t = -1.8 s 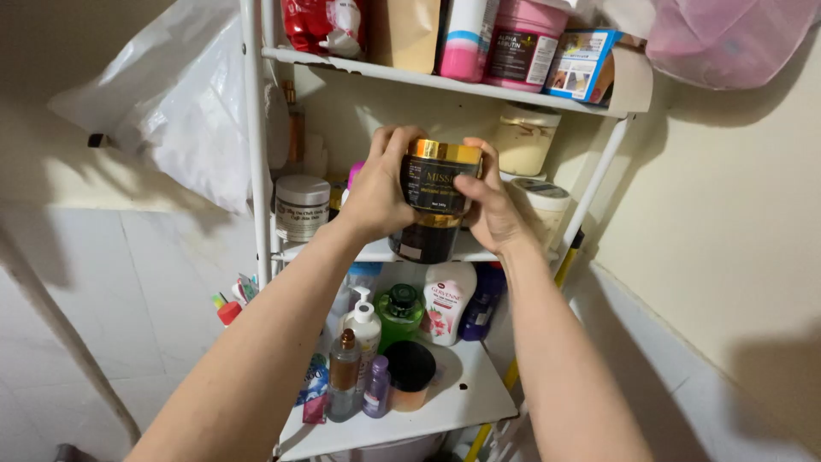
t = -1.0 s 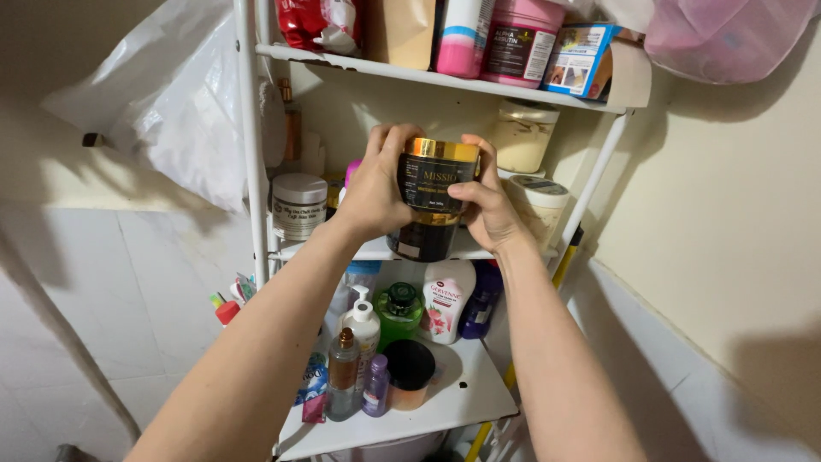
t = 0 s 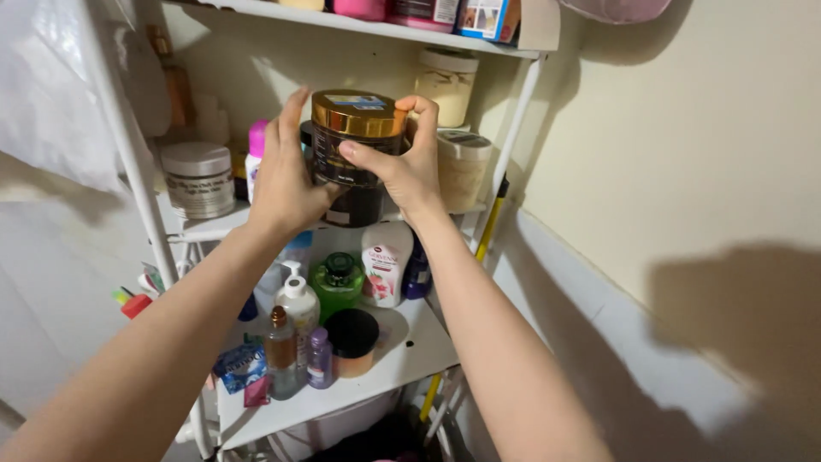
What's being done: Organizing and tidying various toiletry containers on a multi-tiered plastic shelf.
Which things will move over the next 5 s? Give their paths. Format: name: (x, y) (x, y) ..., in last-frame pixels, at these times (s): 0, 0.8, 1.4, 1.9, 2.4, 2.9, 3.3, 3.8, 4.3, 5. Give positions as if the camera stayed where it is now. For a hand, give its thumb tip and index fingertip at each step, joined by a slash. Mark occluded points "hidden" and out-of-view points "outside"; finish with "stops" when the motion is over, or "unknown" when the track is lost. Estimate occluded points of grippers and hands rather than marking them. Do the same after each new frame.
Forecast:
black jar with gold lid: (355, 136) (441, 188) (400, 171) (398, 168) hidden hidden hidden hidden (391, 198) (391, 198)
black jar with gold lid: (350, 203) (360, 183) (338, 193) (330, 192) (342, 149) (329, 162) (323, 186) (327, 175) (363, 145) (409, 153)
left hand: (332, 185)/(299, 92) (390, 218)/(355, 183) (367, 237)/(320, 188) (364, 219)/(294, 169) (322, 111)/(295, 111) (250, 114)/(339, 128) (254, 142)/(354, 163) (271, 141)/(330, 149) (330, 113)/(315, 82) (393, 142)/(366, 72)
right hand: (351, 151)/(398, 107) (450, 171)/(475, 182) (385, 173)/(420, 155) (382, 160)/(371, 176) (314, 214)/(368, 93) (335, 180)/(337, 105) (365, 131)/(321, 70) (355, 169)/(368, 81) (371, 156)/(419, 93) (446, 164)/(422, 136)

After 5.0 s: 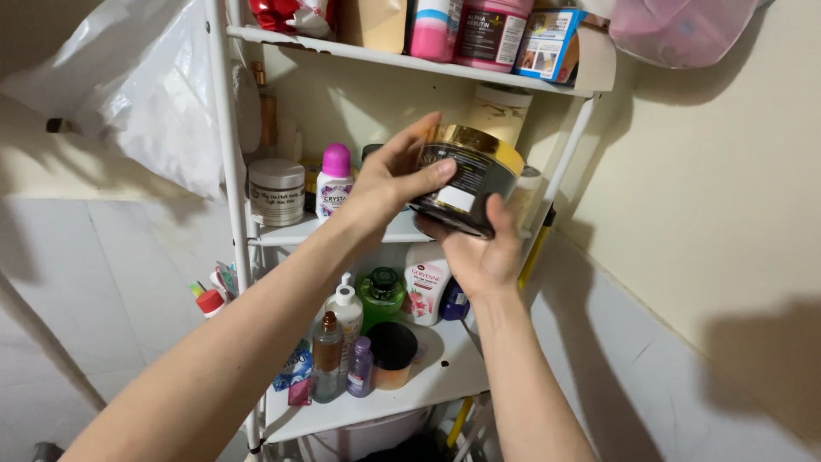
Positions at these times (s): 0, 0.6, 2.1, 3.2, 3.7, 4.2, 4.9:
black jar with gold lid: (467, 180) (468, 198) (448, 184) (455, 165) (444, 147) (432, 135) (440, 155)
left hand: (457, 170)/(436, 109) (442, 188)/(435, 140) (445, 213)/(408, 150) (453, 206)/(422, 101) (443, 204)/(413, 151) (449, 194)/(441, 177) (485, 304)/(486, 281)
right hand: (499, 191)/(476, 165) (531, 194)/(468, 175) (510, 176)/(448, 175) (425, 177)/(483, 130) (432, 154)/(468, 128) (440, 144)/(448, 123) (500, 241)/(522, 213)

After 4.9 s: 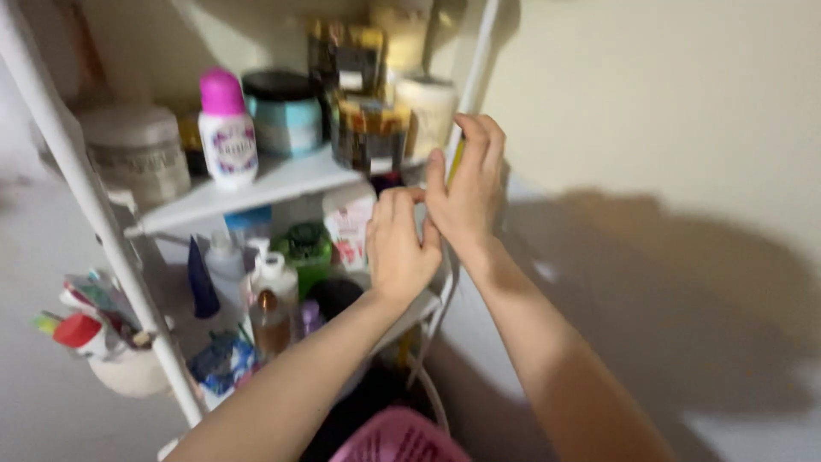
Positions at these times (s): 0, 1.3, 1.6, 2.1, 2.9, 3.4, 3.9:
white rounded plastic cap: hidden outside outside outside outside outside (433, 437)
left hand: (429, 225)/(426, 201) outside outside outside outside outside outside/(409, 450)
right hand: (434, 153)/(455, 115) outside outside outside outside outside (413, 436)/(423, 435)

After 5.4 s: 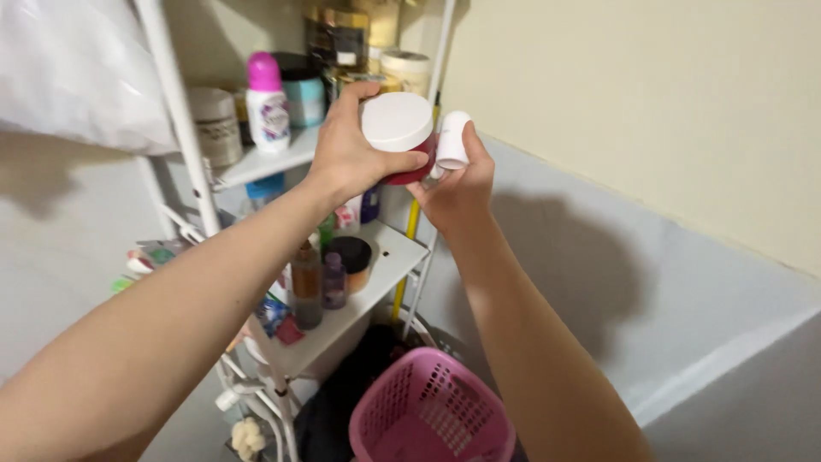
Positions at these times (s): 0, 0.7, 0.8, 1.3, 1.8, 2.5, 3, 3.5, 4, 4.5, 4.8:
red jar with white lid: (399, 136) (377, 120) (369, 125) (370, 130) (375, 92) (383, 99) (375, 101) (375, 103) (376, 105) (376, 102) (397, 90)
white rounded plastic cap: (453, 140) (417, 114) (413, 117) (401, 107) (414, 74) (441, 88) (435, 89) (427, 95) (426, 105) stops
small white pill bottle: (436, 171) (413, 147) (406, 149) (403, 140) (410, 105) (422, 108) (418, 110) (415, 115) stops
left hand: (416, 162)/(374, 90) (385, 145)/(340, 74) (380, 151)/(335, 81) (379, 148)/(329, 80) (374, 106)/(318, 49) (387, 116)/(353, 82) (364, 106)/(350, 85) (362, 110)/(340, 83) (367, 115)/(341, 79) (360, 108)/(339, 84) (417, 81)/(406, 74)
right hand: (472, 128)/(440, 122) (425, 103)/(407, 113) (419, 107)/(407, 112) (404, 97)/(392, 102) (421, 65)/(401, 70) (457, 72)/(422, 86) (450, 75)/(421, 85) (439, 82)/(423, 81) (426, 97)/(415, 88) (425, 88)/(411, 87) (425, 83)/(411, 84)

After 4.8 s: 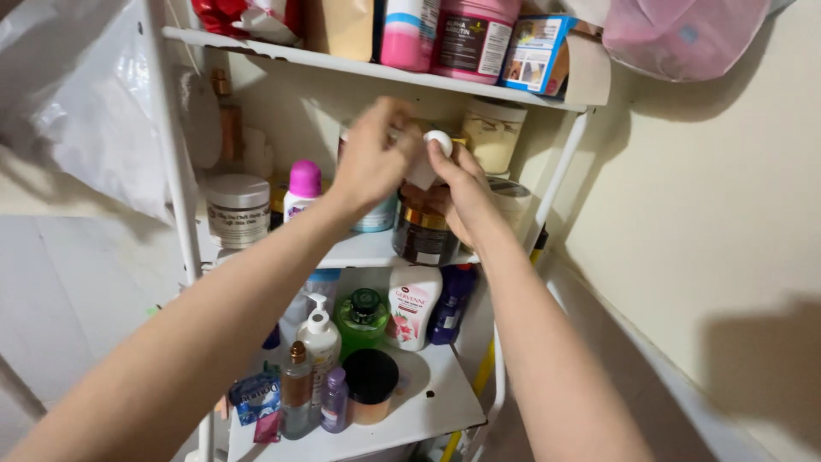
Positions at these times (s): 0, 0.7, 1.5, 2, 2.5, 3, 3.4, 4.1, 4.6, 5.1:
white rounded plastic cap: (428, 159) (385, 195) (362, 151) (336, 153) (326, 171) (328, 186) (326, 190) (321, 195) stops
small white pill bottle: (424, 174) (431, 172) (398, 146) (369, 151) (368, 167) (366, 176) (367, 171) (368, 170) stops
left hand: (413, 134)/(407, 123) (396, 196)/(389, 167) (393, 140)/(379, 120) (372, 136)/(356, 122) (358, 143)/(350, 138) (362, 175)/(354, 149) (360, 183)/(356, 154) (360, 181)/(359, 154) (360, 186)/(359, 157) (353, 177)/(346, 154)
right hand: (427, 137)/(429, 137) (438, 172)/(445, 148) (412, 148)/(410, 130) (369, 168)/(386, 113) (366, 199)/(380, 129) (364, 206)/(379, 136) (350, 203)/(380, 135) (343, 197)/(375, 137) (340, 198)/(371, 144) (354, 208)/(371, 127)

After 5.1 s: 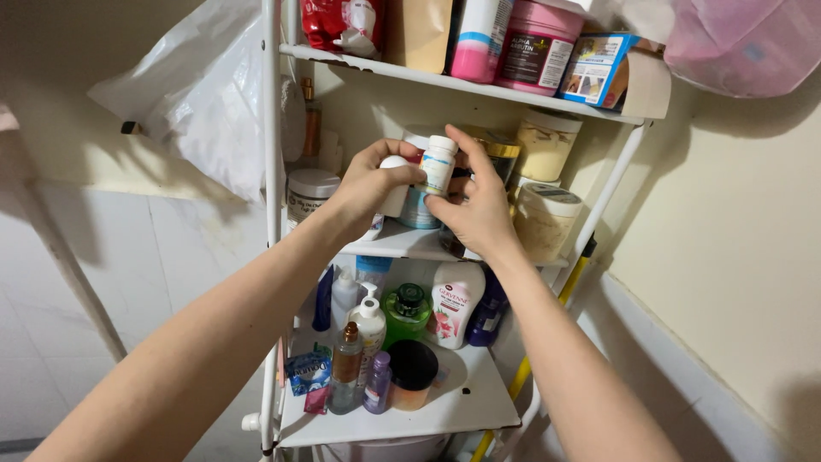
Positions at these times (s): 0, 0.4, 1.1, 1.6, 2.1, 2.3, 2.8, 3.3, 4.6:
left hand: (427, 174)/(421, 154) (441, 176)/(431, 166) stops
right hand: (426, 202)/(447, 130) (424, 195)/(445, 121) (400, 203)/(440, 129) (413, 201)/(447, 132) stops

